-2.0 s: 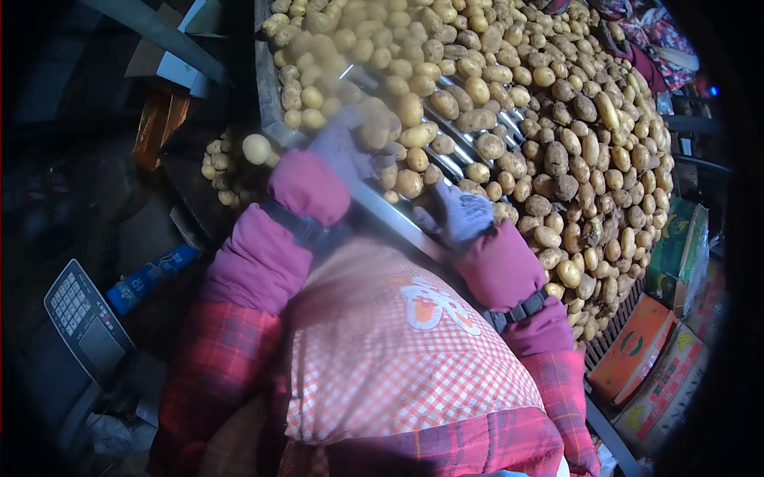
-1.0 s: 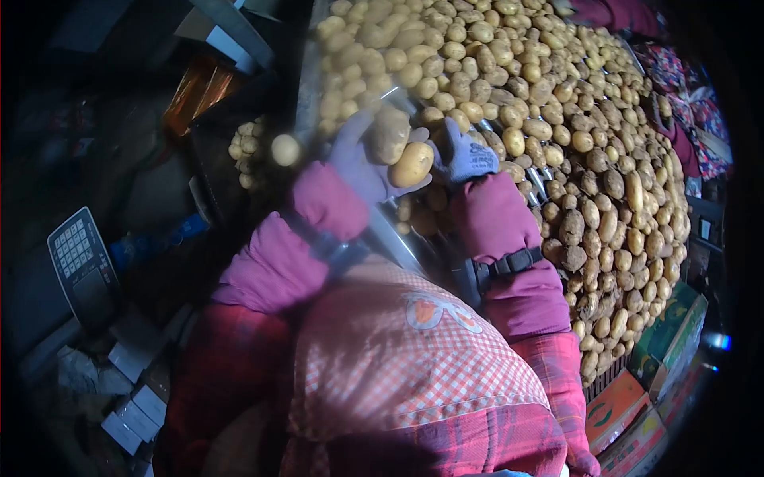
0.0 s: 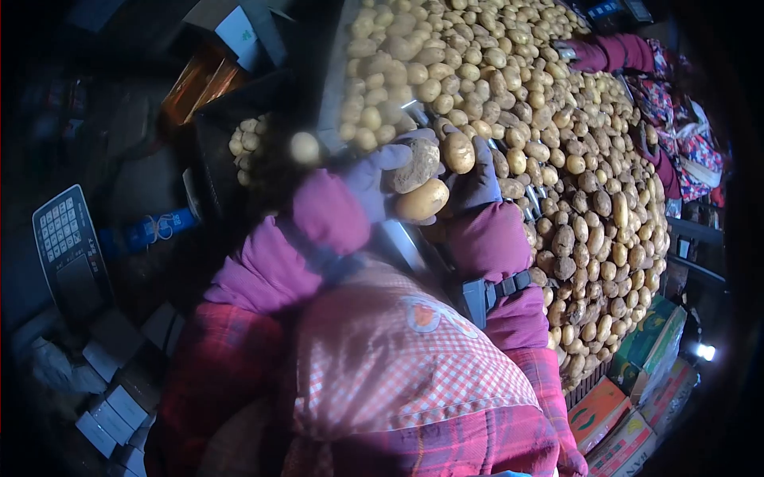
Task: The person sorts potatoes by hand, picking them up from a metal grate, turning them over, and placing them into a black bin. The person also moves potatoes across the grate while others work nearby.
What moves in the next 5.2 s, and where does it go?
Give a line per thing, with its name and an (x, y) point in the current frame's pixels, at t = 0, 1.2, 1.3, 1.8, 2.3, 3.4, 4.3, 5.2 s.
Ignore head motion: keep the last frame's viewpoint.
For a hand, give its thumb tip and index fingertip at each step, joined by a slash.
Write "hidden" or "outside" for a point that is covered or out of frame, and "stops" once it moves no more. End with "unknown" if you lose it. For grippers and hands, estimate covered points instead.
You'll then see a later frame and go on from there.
pair of large potatoes: (418, 182) (263, 149) hidden hidden hidden hidden hidden hidden
smooth yellow potato: hidden hidden hidden hidden hidden hidden (428, 164) (396, 212)
brown potato: hidden hidden hidden hidden hidden hidden (479, 185) (435, 184)
left hand: (396, 152)/(421, 147) (203, 121)/(217, 117) (196, 134)/(205, 124) (418, 249)/(431, 233) (444, 156)/(474, 153) (464, 212)/(485, 205) (439, 140)/(458, 151) (394, 182)/(411, 182)
right hand: (463, 142)/(427, 128) (438, 130)/(418, 118) (475, 166)/(470, 154) (458, 267)/(484, 228) (512, 231)/(518, 214) (507, 268)/(513, 251) (510, 185)/(508, 172) (451, 205)/(446, 158)

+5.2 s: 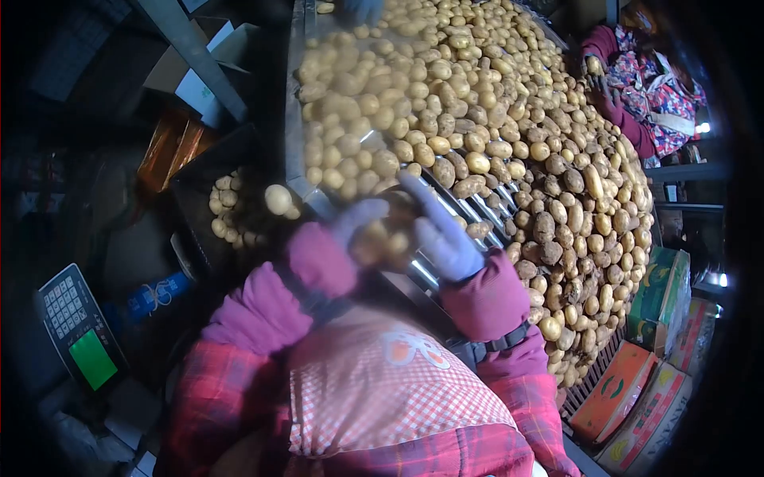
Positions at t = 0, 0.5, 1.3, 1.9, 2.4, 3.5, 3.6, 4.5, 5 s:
smooth yellow potato: (372, 243) (225, 279) hidden hidden hidden hidden hidden hidden hidden
left hand: (364, 216)/(381, 212) (218, 263)/(219, 245) (367, 222)/(376, 208) (403, 183)/(408, 157) (385, 178)/(394, 179) (321, 174)/(360, 192) (324, 184)/(361, 200) (285, 203)/(265, 181) (376, 201)/(369, 174)
right hand: (417, 228)/(406, 183) (468, 257)/(468, 235) (480, 168)/(489, 151) (469, 257)/(468, 233) (456, 187)/(467, 160) (376, 215)/(372, 188) (388, 192)/(388, 170) (395, 174)/(388, 142) (462, 100)/(468, 79)

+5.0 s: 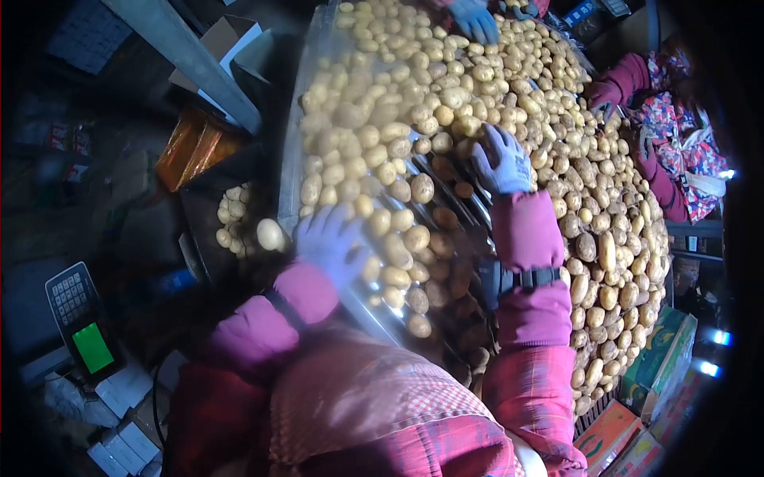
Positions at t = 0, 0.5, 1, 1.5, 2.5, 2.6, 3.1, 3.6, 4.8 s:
round tan potato: hidden hidden hidden hidden hidden hidden (360, 261) (260, 306) hidden
pair of pale potatoes: hidden hidden hidden hidden (466, 149) (470, 143) (443, 243) (249, 276) hidden
left hand: (363, 252)/(359, 223) (362, 250)/(351, 211) (365, 255)/(363, 227) (364, 254)/(362, 228) (360, 253)/(359, 222) (360, 255)/(359, 225) (346, 233)/(375, 243) (226, 274)/(265, 265) (371, 276)/(374, 254)
right hand: (473, 149)/(485, 124) (390, 208)/(396, 171) (445, 182)/(456, 154) (457, 251)/(474, 224) (455, 174)/(456, 150) (460, 179)/(454, 163) (468, 219)/(440, 201) (269, 288)/(267, 256) (478, 248)/(488, 228)

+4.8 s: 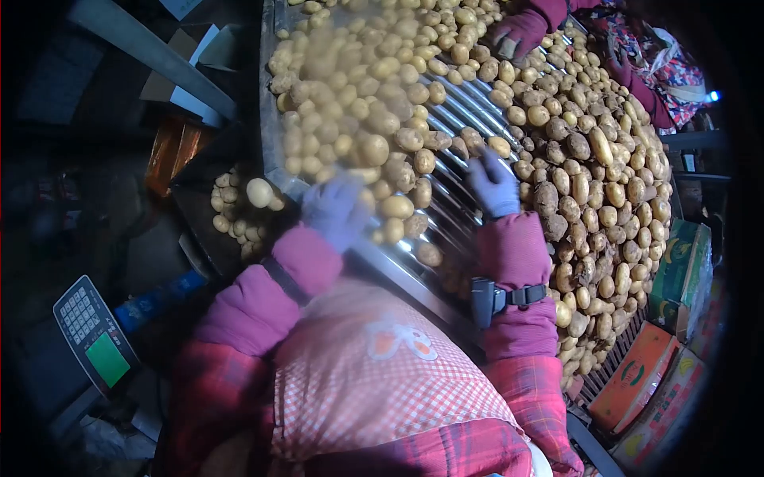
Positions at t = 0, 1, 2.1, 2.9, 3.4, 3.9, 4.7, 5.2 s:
handful of oblong potatoes: hidden (345, 202) (197, 243) (212, 180) hidden hidden hidden hidden
left hand: (366, 206)/(364, 183) (321, 172)/(350, 180) (176, 239)/(202, 223) (194, 178)/(215, 171) (293, 63)/(287, 46) (383, 63)/(391, 36) (351, 72)/(343, 45) (264, 57)/(262, 62)
right hand: (468, 161)/(474, 141) (426, 174)/(440, 160) (443, 144)/(445, 131) (466, 166)/(476, 146) (464, 162)/(473, 142) (466, 155)/(474, 137) (464, 163)/(473, 141) (464, 163)/(472, 140)

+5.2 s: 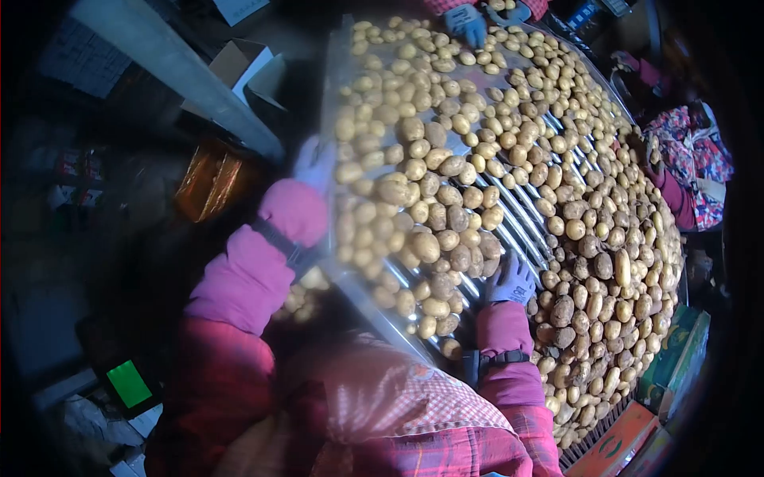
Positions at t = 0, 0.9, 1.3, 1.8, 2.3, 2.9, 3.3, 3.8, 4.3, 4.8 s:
left hand: (332, 141)/(326, 136) (343, 173)/(329, 171) (332, 170)/(333, 170) (315, 162)/(306, 150) (338, 184)/(310, 170) (341, 180)/(328, 179) stops
right hand: (499, 268)/(512, 248) (434, 161)/(436, 134) (421, 289)/(430, 259) (443, 251)/(444, 215) (392, 294)/(382, 270) (457, 230)/(474, 197) (451, 154)/(463, 113) (539, 164)/(550, 152) (484, 190)/(485, 170) (455, 174)/(452, 153)

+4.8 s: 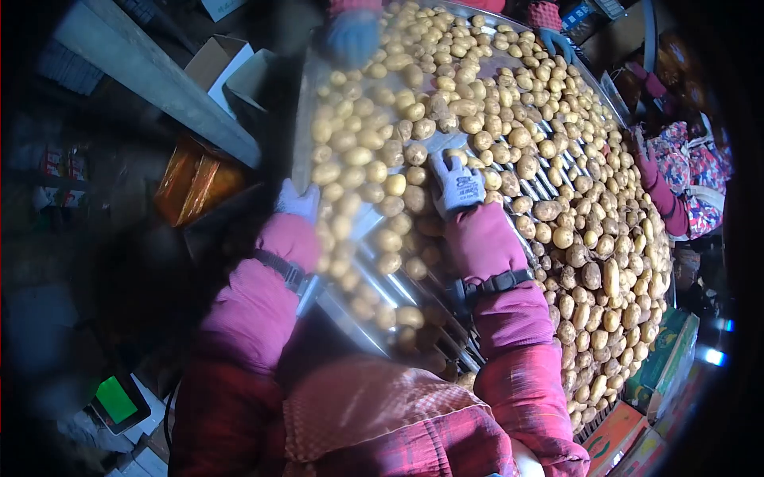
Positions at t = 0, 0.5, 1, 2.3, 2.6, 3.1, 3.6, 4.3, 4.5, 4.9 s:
right hand: (438, 181)/(435, 158) (395, 143)/(398, 134) (350, 108)/(356, 87) (500, 211)/(521, 183) (469, 248)/(466, 226) (472, 167)/(479, 151) (485, 181)/(486, 156) (492, 202)/(495, 188) (410, 320)/(418, 284) (394, 225)/(392, 190)

